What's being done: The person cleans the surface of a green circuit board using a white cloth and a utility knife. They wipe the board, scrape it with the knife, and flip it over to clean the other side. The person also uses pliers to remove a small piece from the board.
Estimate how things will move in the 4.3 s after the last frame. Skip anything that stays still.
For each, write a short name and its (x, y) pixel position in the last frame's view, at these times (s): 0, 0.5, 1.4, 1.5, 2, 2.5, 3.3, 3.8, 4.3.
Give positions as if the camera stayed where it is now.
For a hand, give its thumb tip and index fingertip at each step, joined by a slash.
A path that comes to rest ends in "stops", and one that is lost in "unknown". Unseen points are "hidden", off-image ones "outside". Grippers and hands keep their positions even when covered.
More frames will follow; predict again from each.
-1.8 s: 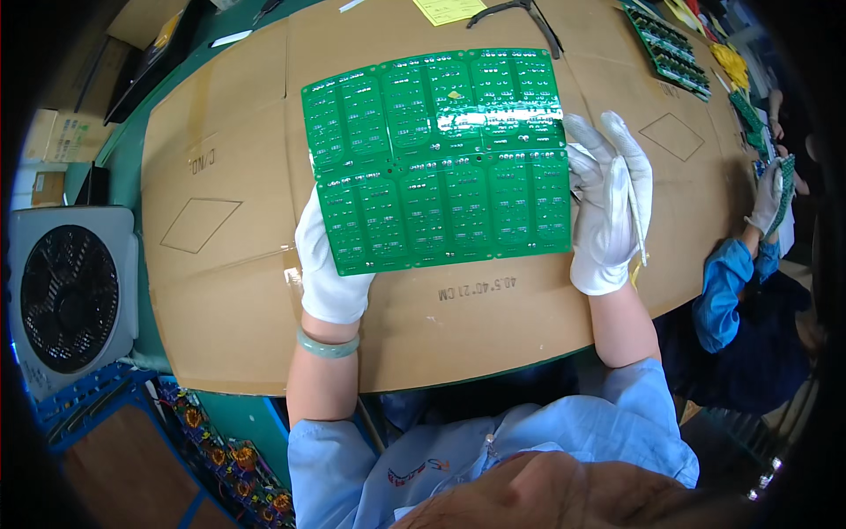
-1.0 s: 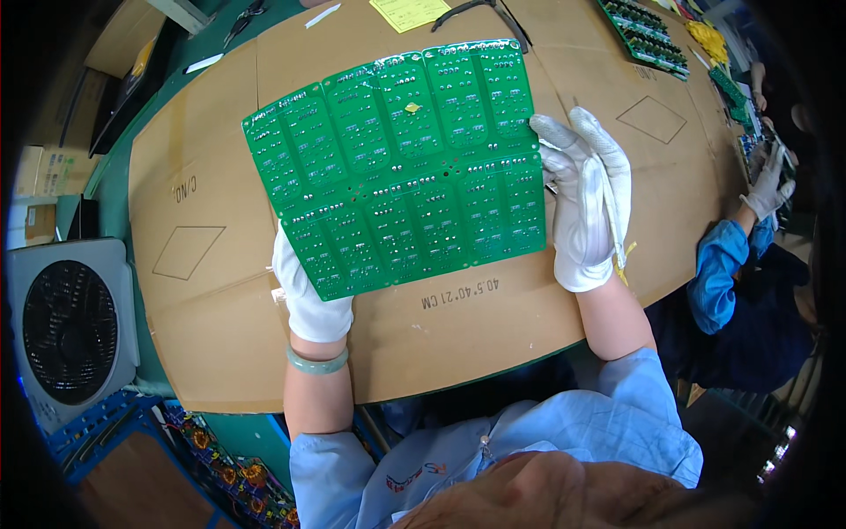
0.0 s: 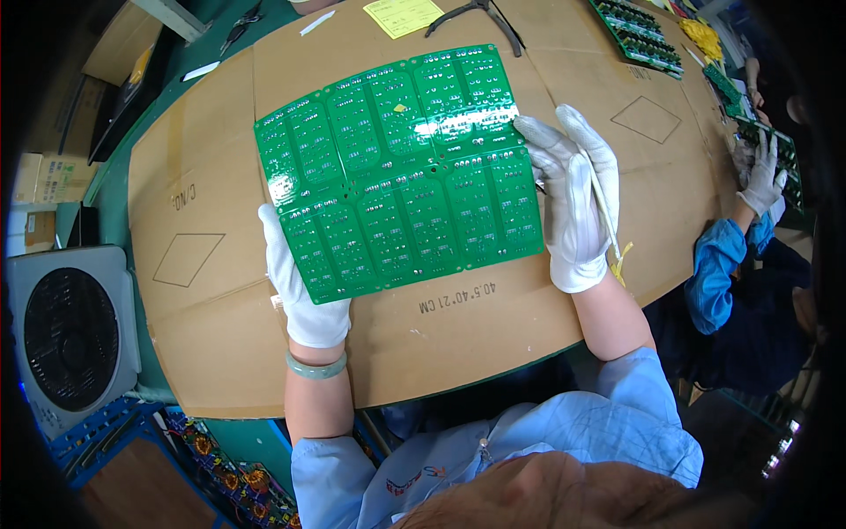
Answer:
utility knife with white wrapped handle: (601, 202) (592, 191) (572, 183) (533, 172) (528, 189) (525, 187) (524, 185) (525, 185) (525, 179)
left hand: (273, 217)/(302, 169) (287, 224)/(322, 177) (262, 207)/(308, 174) (260, 205)/(308, 170) (264, 204)/(303, 171) stops
right hand: (580, 163)/(559, 109) (575, 157)/(554, 108) (550, 155)/(501, 161) (543, 138)/(476, 159) (490, 179)/(479, 188) (481, 175)/(475, 188) (479, 170)/(477, 191) stops

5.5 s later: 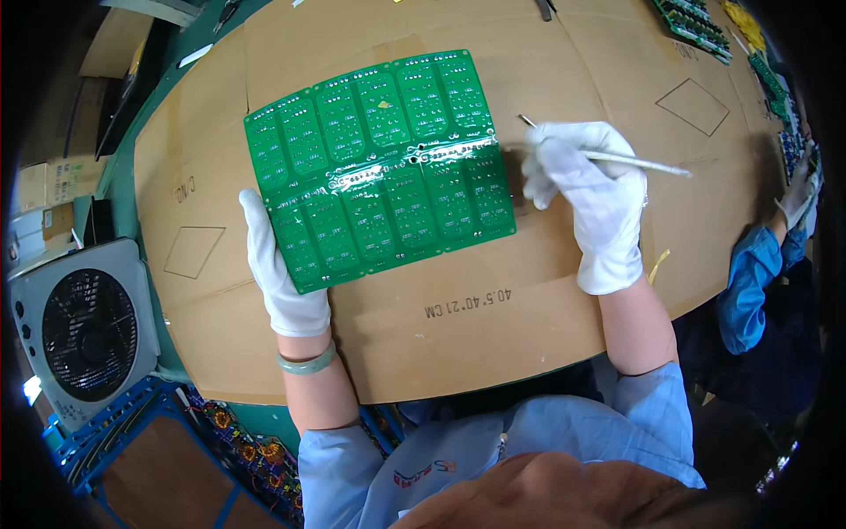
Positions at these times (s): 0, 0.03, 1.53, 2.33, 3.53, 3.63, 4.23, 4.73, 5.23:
green circuit board panel: (374, 163) (375, 162) (380, 168) (381, 167) (381, 175) (382, 175) (389, 187) (393, 174) (389, 177)
utility knife with white wrapped handle: (604, 157) (609, 159) (559, 176) (560, 169) (562, 158) (562, 158) (567, 170) (564, 158) (562, 155)
left hand: (259, 210)/(295, 162) (267, 211)/(298, 164) (250, 204)/(302, 162) (266, 201)/(307, 162) (264, 229)/(271, 175) (265, 228)/(273, 175) (251, 233)/(282, 189) (243, 217)/(285, 166) (242, 221)/(284, 169)
right hand: (553, 146)/(539, 128) (551, 153)/(536, 135) (496, 201)/(489, 179) (498, 192)/(490, 175) (500, 178)/(489, 176) (498, 179)/(488, 177) (503, 197)/(493, 182) (506, 178)/(496, 171) (507, 172)/(497, 165)

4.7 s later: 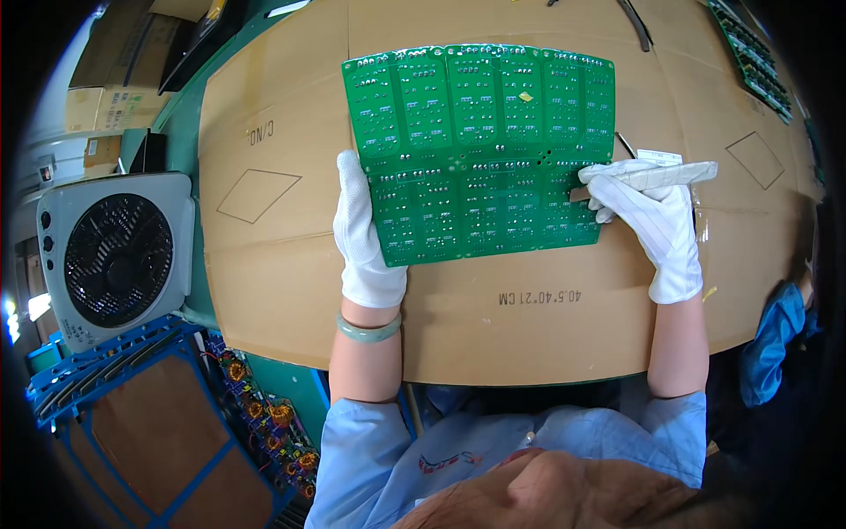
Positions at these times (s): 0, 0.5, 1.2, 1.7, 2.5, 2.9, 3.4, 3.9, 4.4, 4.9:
green circuit board panel: (498, 157) (496, 158) (486, 153) (475, 146) (504, 136) (514, 251) (542, 259) (541, 265) (545, 265) (550, 259)
utility knife with white wrapped handle: (648, 179) (646, 176) (695, 172) (613, 186) (688, 202) (716, 254) (720, 267) (722, 269) (730, 281) (725, 269)
left hand: (337, 165)/(392, 125) (336, 168)/(392, 128) (347, 177)/(391, 140) (374, 172)/(387, 134) (435, 197)/(387, 112) (412, 206)/(413, 167) (444, 222)/(430, 163) (438, 222)/(414, 172) (444, 222)/(409, 189) (454, 225)/(418, 184)
right hand: (596, 185)/(585, 177) (597, 180)/(587, 172) (655, 142)/(638, 112) (577, 197)/(598, 153) (634, 193)/(675, 175) (699, 254)/(699, 246) (673, 263)/(706, 273) (676, 270)/(706, 274) (687, 299)/(705, 286) (683, 273)/(704, 266)

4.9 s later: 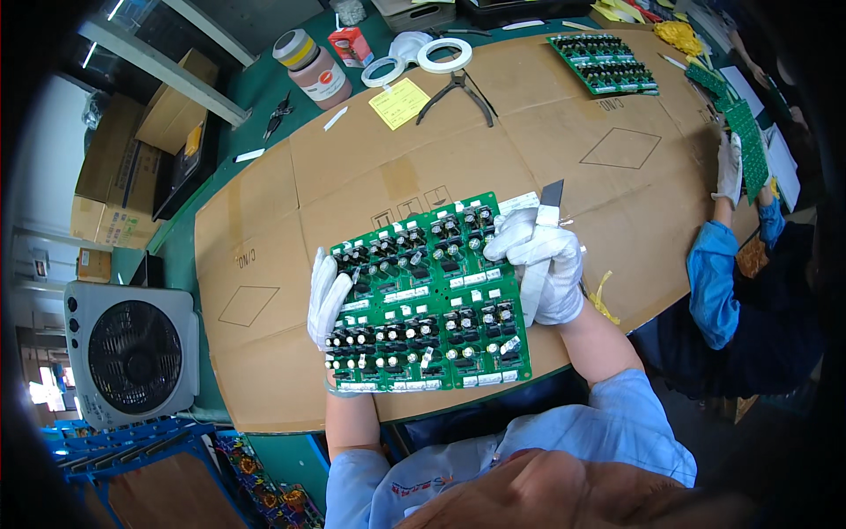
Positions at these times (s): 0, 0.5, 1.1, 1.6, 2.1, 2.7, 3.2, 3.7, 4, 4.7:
green circuit board panel: (420, 296) (405, 234) (396, 240) (390, 244) (391, 245) (391, 248) (397, 256) (403, 255) (400, 258) (399, 262)
utility knife with white wrapped handle: (541, 254) (523, 227) (520, 232) (524, 235) (522, 236) (521, 239) (527, 242) stops
left hand: (375, 297)/(345, 276) (365, 292)/(350, 252) (350, 294)/(337, 247) (348, 297)/(336, 248) (346, 298)/(331, 250) (346, 300)/(331, 250) (347, 306)/(333, 253) (351, 304)/(335, 254) (347, 308)/(336, 255) (345, 308)/(340, 256)
right hand: (506, 272)/(516, 260) (485, 236)/(500, 211) (482, 234)/(494, 217) (486, 233)/(497, 222) (486, 233)/(497, 222) (487, 236)/(499, 226) (493, 250)/(514, 235) (493, 250)/(510, 233) (489, 253)/(513, 236) (491, 257)/(516, 240)

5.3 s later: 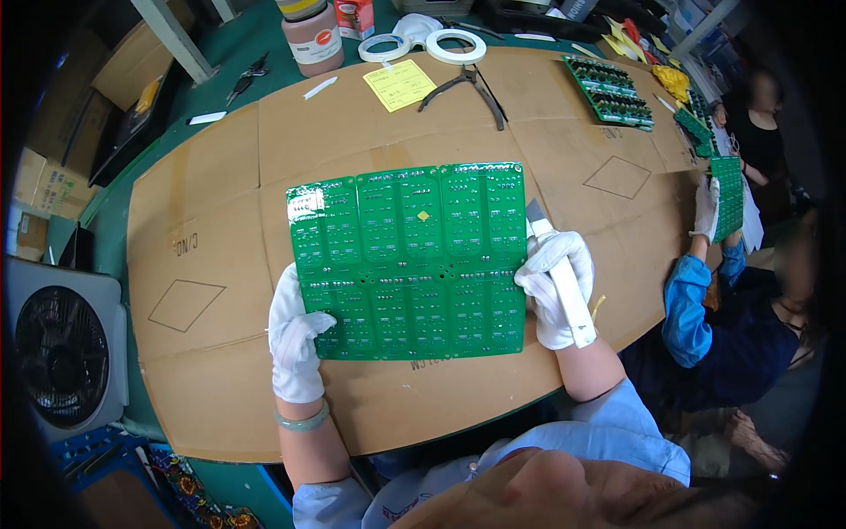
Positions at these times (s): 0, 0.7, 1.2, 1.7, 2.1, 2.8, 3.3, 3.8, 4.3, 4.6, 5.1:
green circuit board panel: (404, 275) (407, 276) (409, 275) (413, 273) (417, 273) (425, 270) (425, 275) (427, 278) (424, 273) (428, 269) (429, 264)
utility knife with white wrapped handle: (563, 274) (567, 272) (567, 271) (571, 267) (571, 264) (572, 257) (566, 263) (562, 262) (555, 263) stops
left hand: (323, 325)/(317, 255) (324, 330)/(321, 258) (325, 331)/(321, 257) (324, 336)/(322, 261) (328, 340)/(326, 262) (331, 324)/(327, 260) (300, 296)/(312, 266) (300, 299)/(316, 268) (304, 305)/(318, 272) (307, 306)/(320, 277) (319, 304)/(330, 281)
right hand: (517, 276)/(543, 266) (516, 276)/(544, 265) (520, 271)/(545, 261) (524, 268)/(546, 257) (529, 269)/(550, 253) (529, 256)/(545, 244) (529, 249)/(543, 240) (528, 243)/(542, 239) (525, 242)/(536, 238) stops

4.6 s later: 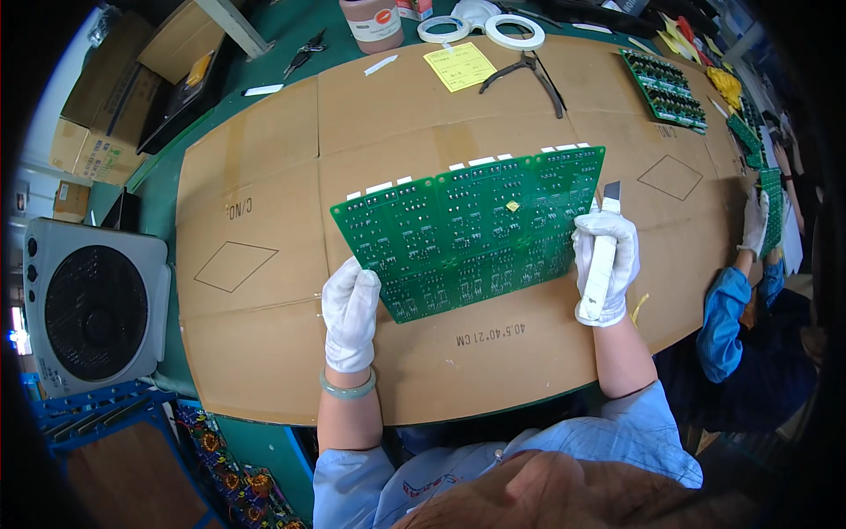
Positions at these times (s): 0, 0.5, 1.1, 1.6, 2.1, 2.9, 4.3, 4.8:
utility knife with white wrapped handle: (603, 253) (602, 248) (600, 244) (598, 242) (598, 242) (596, 244) (596, 234) (596, 232)
left hand: (360, 273)/(375, 247) (373, 272)/(385, 251) (368, 262)/(386, 248) (369, 259)/(388, 250) (369, 257)/(387, 242) (365, 254)/(383, 241) (380, 260)/(397, 245) (383, 262)/(400, 246)

